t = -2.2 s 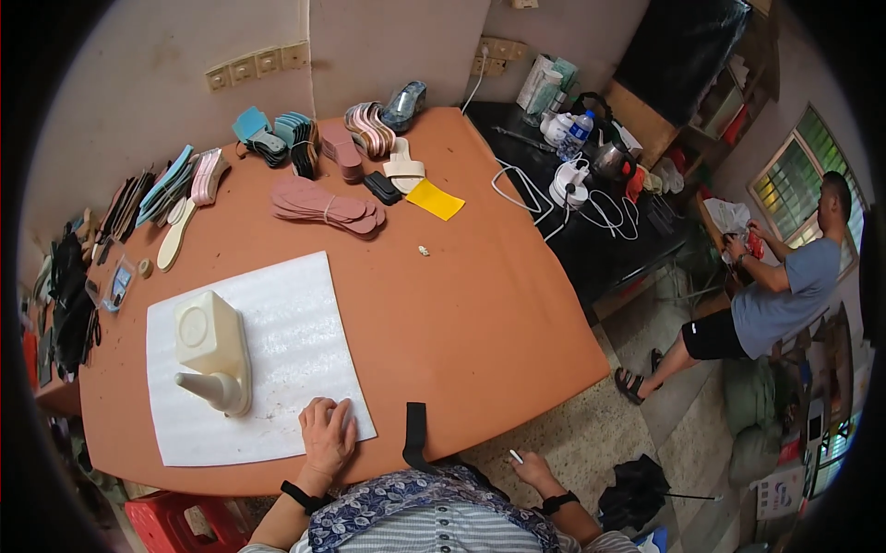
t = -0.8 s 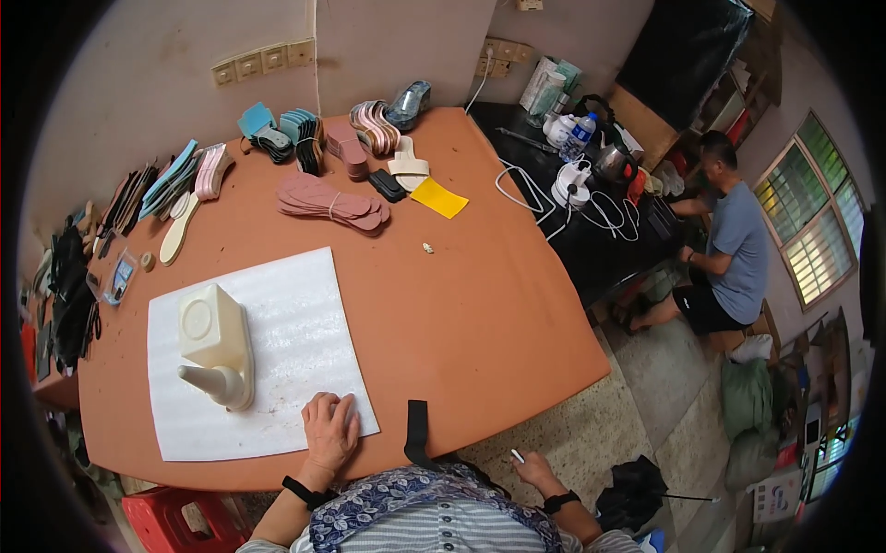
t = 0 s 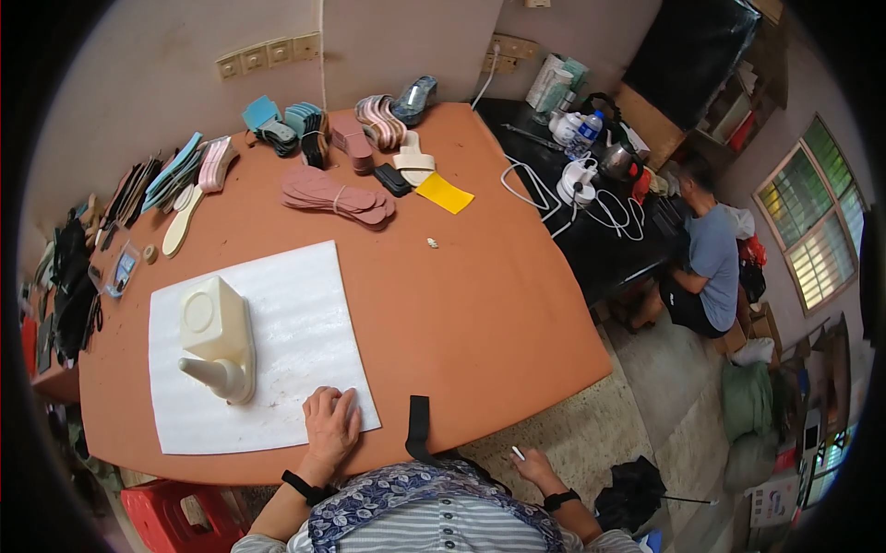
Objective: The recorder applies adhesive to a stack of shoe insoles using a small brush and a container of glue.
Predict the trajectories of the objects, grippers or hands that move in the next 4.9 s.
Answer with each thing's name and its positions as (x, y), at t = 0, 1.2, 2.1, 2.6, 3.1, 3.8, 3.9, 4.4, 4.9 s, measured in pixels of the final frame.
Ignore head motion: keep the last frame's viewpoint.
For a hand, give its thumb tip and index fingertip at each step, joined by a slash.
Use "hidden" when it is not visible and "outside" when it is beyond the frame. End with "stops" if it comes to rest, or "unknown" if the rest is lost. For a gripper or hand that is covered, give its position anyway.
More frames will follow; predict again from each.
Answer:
blue and white toothbrush: (519, 455) (414, 392) (243, 442) (244, 424) (328, 325) (335, 334) (339, 335) (362, 327) (369, 331)
left hand: (355, 412)/(351, 392) (365, 429)/(362, 422) (268, 454)/(280, 434) (257, 443)/(261, 418) (229, 435)/(223, 420) (217, 441)/(210, 431) (216, 439)/(210, 430) (187, 409)/(175, 388) (192, 407)/(180, 384)
right hand: (511, 455)/(517, 456) (420, 396)/(411, 386) (303, 459)/(277, 457) (276, 437)/(264, 425) (340, 353)/(336, 357) (347, 350)/(345, 358) (349, 350)/(346, 358) (365, 347)/(364, 356) (370, 352)/(373, 360)

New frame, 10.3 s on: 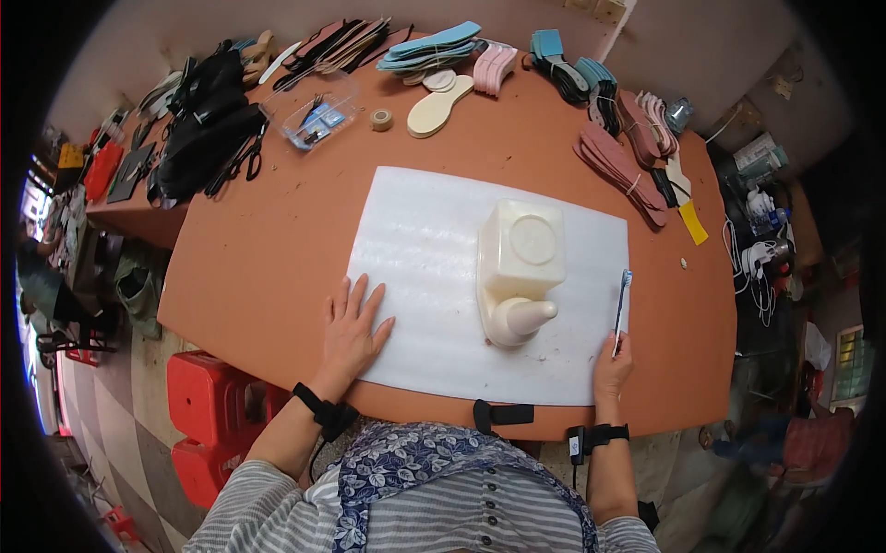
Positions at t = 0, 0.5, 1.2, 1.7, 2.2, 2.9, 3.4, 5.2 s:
blue and white toothbrush: (619, 312) (593, 319) stops
white cone-shaped glue pot cap: (523, 318) (523, 318) (528, 316) (528, 316) (523, 315) (521, 317) (519, 317) (649, 300)
left hand: (388, 322)/(379, 287) (401, 321)/(389, 284) (504, 348)/(495, 292) (506, 347)/(501, 293) (510, 355)/(494, 280) (510, 350)/(484, 276) stops
right hand: (612, 335)/(613, 334) (590, 344)/(598, 337) (523, 317)/(541, 295) (531, 289)/(531, 302) (525, 288)/(524, 302) (519, 300)/(524, 315) (514, 297)/(521, 312) (690, 294)/(672, 290)

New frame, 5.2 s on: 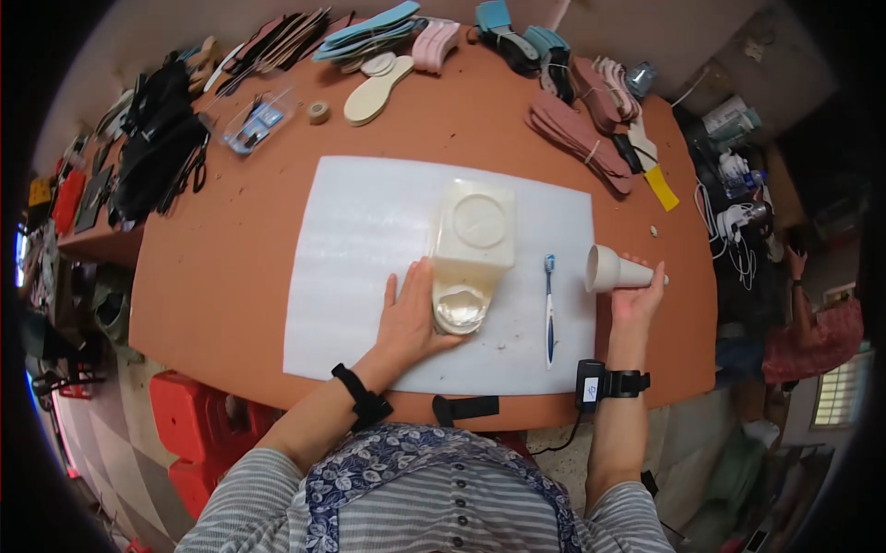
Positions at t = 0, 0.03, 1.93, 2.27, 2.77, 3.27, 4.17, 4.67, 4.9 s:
white cone-shaped glue pot cap: (619, 272) (621, 270) (634, 198) (638, 173) (629, 139) (620, 138) stops
left hand: (464, 336)/(427, 263) (464, 336)/(428, 262) (382, 341)/(351, 304) (381, 341)/(351, 305) (380, 343)/(351, 309) (379, 345)/(350, 313) (379, 343)/(353, 312) (377, 341)/(352, 309) (381, 336)/(356, 305)
right hand: (663, 264)/(644, 260) (665, 264)/(645, 261) (640, 181)/(640, 188) (647, 160)/(645, 166) (632, 138)/(635, 136) (622, 123)/(626, 132) (597, 181)/(612, 178) (579, 192)/(596, 172) (586, 187)/(595, 176)

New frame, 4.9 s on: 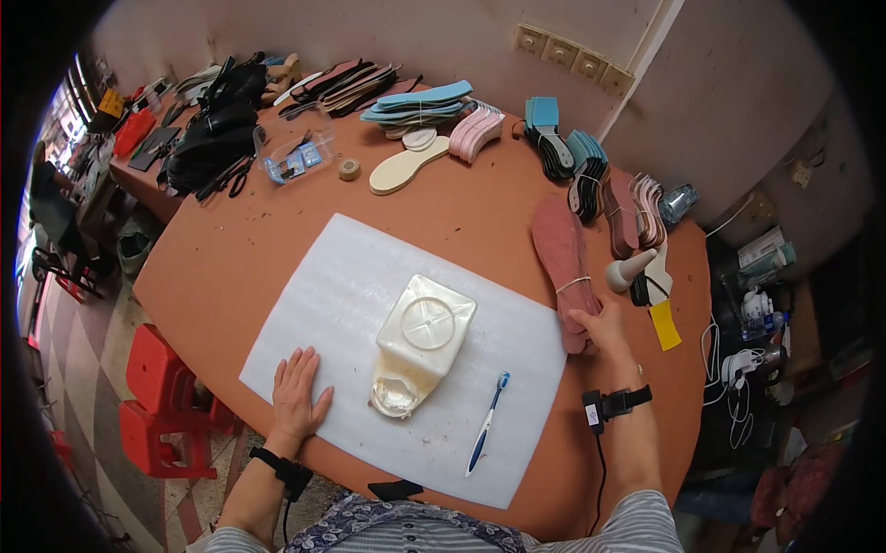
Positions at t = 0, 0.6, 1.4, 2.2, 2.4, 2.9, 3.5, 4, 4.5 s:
tied bundle of pink insoles: (566, 272) (553, 349) (536, 379) stops
left hand: (327, 391)/(314, 357) (328, 389)/(315, 358) (332, 387)/(317, 358) (322, 402)/(327, 370) (322, 401)/(328, 370) (318, 395)/(324, 365) (282, 394)/(299, 370) (286, 360)/(301, 342) (258, 483)/(282, 489)
right hand: (572, 311)/(588, 301) (559, 388)/(586, 366) (551, 403)/(550, 396) (539, 543)/(553, 541) outside outside outside outside (201, 549)/(201, 547)

